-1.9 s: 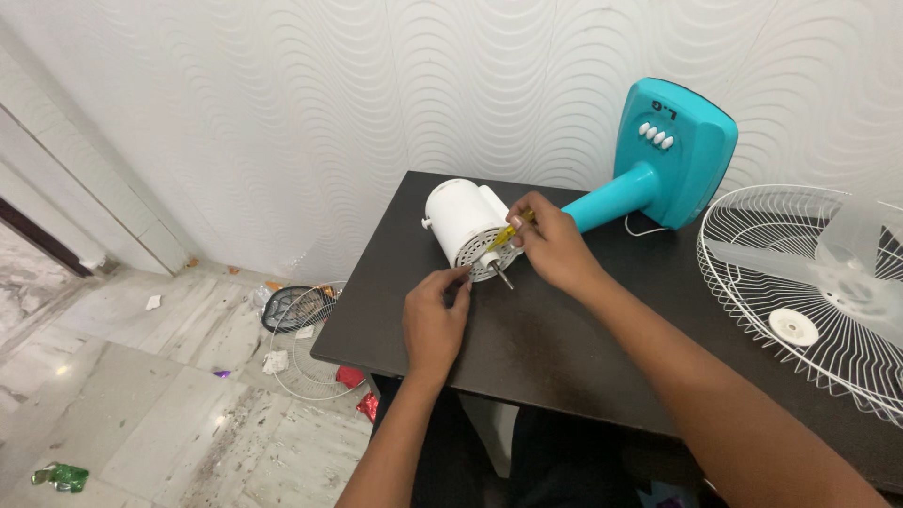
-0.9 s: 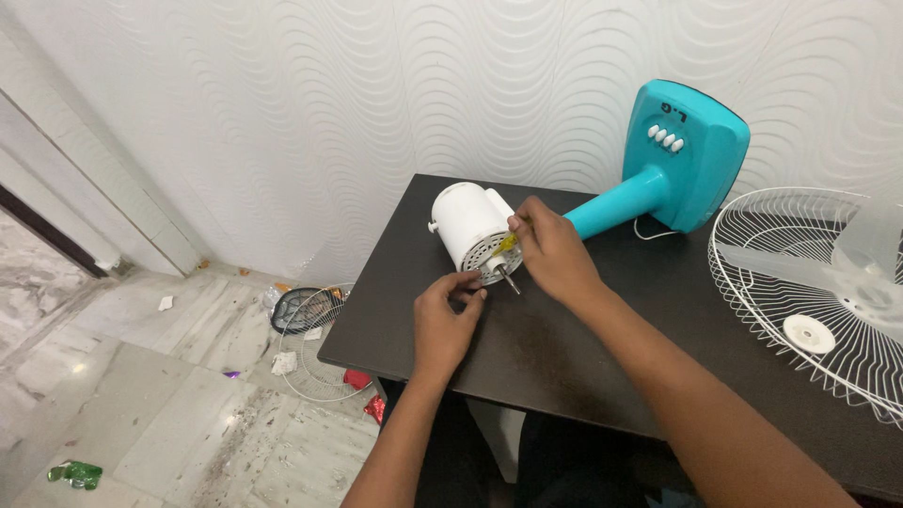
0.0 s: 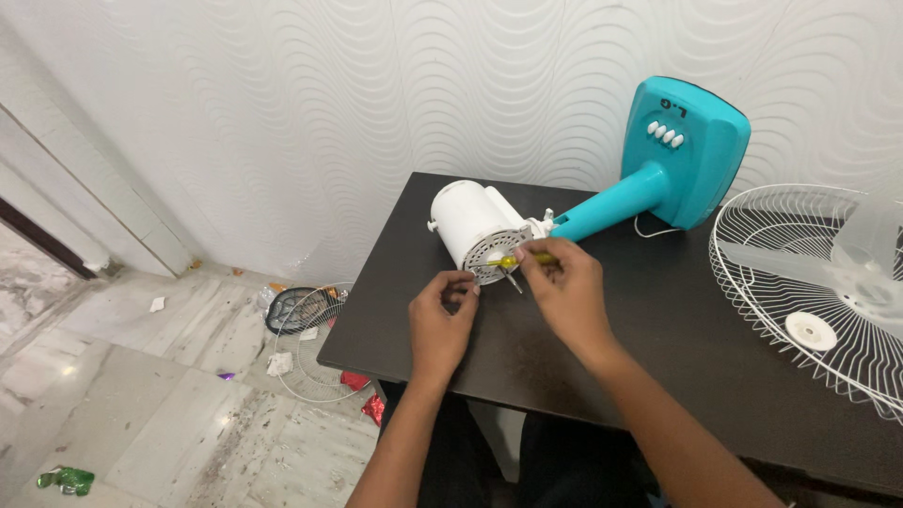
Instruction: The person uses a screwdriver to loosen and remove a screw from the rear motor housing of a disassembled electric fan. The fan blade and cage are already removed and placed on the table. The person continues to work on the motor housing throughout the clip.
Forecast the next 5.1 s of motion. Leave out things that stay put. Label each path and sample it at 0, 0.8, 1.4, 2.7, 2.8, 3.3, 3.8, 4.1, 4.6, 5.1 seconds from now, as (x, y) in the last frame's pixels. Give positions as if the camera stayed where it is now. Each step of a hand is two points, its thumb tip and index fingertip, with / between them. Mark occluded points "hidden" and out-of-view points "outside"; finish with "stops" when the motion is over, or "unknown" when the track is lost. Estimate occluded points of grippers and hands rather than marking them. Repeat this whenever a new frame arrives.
yellow-handled screwdriver: (516, 261) (518, 301) (518, 300) (510, 294) (511, 294) (506, 288) (499, 296) (491, 295) (490, 295) (492, 287)
right hand: (520, 254)/(522, 250) (521, 310)/(524, 294) (521, 313)/(523, 294) (518, 315)/(513, 298) (517, 315)/(511, 298) (518, 312)/(510, 291) (502, 313)/(497, 284) (493, 305)/(492, 290) (487, 302)/(488, 280) (496, 307)/(491, 294)

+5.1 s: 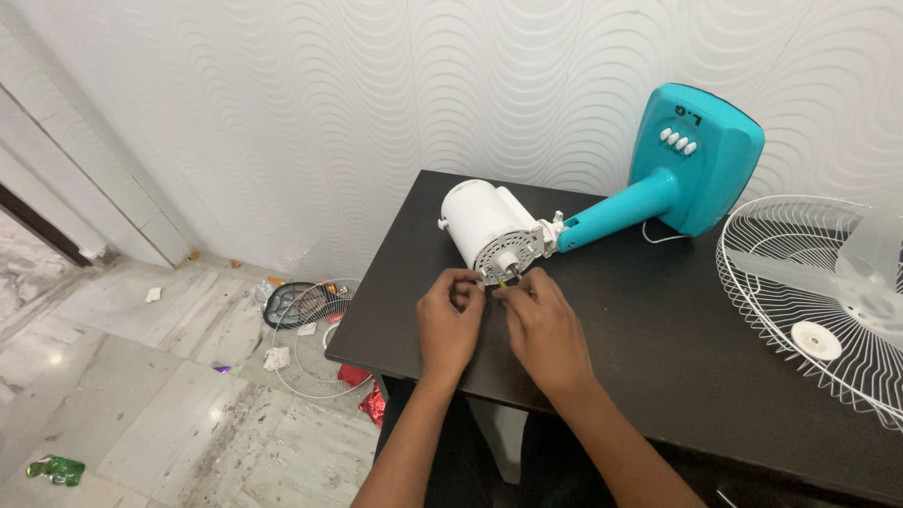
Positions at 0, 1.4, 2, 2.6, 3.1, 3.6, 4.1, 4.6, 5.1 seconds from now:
yellow-handled screwdriver: (502, 285) (526, 274) (525, 276) (521, 288) (515, 288) (511, 288) (509, 288) (508, 286) (511, 301)
right hand: (506, 305)/(501, 292) (524, 278)/(524, 265) (522, 279)/(523, 268) (529, 294)/(529, 277) (522, 297)/(521, 279) (512, 305)/(509, 281) (516, 300)/(515, 277) (514, 301)/(513, 276) (513, 317)/(514, 293)

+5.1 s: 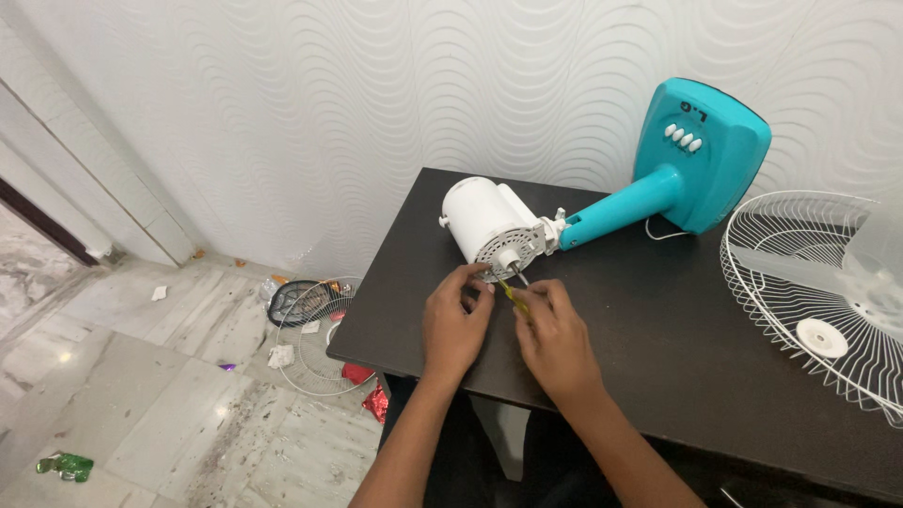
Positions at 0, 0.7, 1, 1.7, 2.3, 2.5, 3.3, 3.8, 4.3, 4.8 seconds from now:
yellow-handled screwdriver: (514, 298) (514, 319) (514, 316) (513, 318) (524, 303) (523, 301) (521, 305) (522, 307) (518, 300) (515, 291)
left hand: (490, 287)/(486, 268) (500, 293)/(489, 267) (492, 287)/(489, 272) (494, 271)/(494, 270) (460, 214)/(426, 185) (485, 227)/(443, 177) (498, 246)/(451, 177) stops
right hand: (516, 314)/(516, 290) (510, 328)/(513, 306) (511, 326)/(513, 304) (511, 330)/(517, 311) (521, 311)/(525, 291) stops

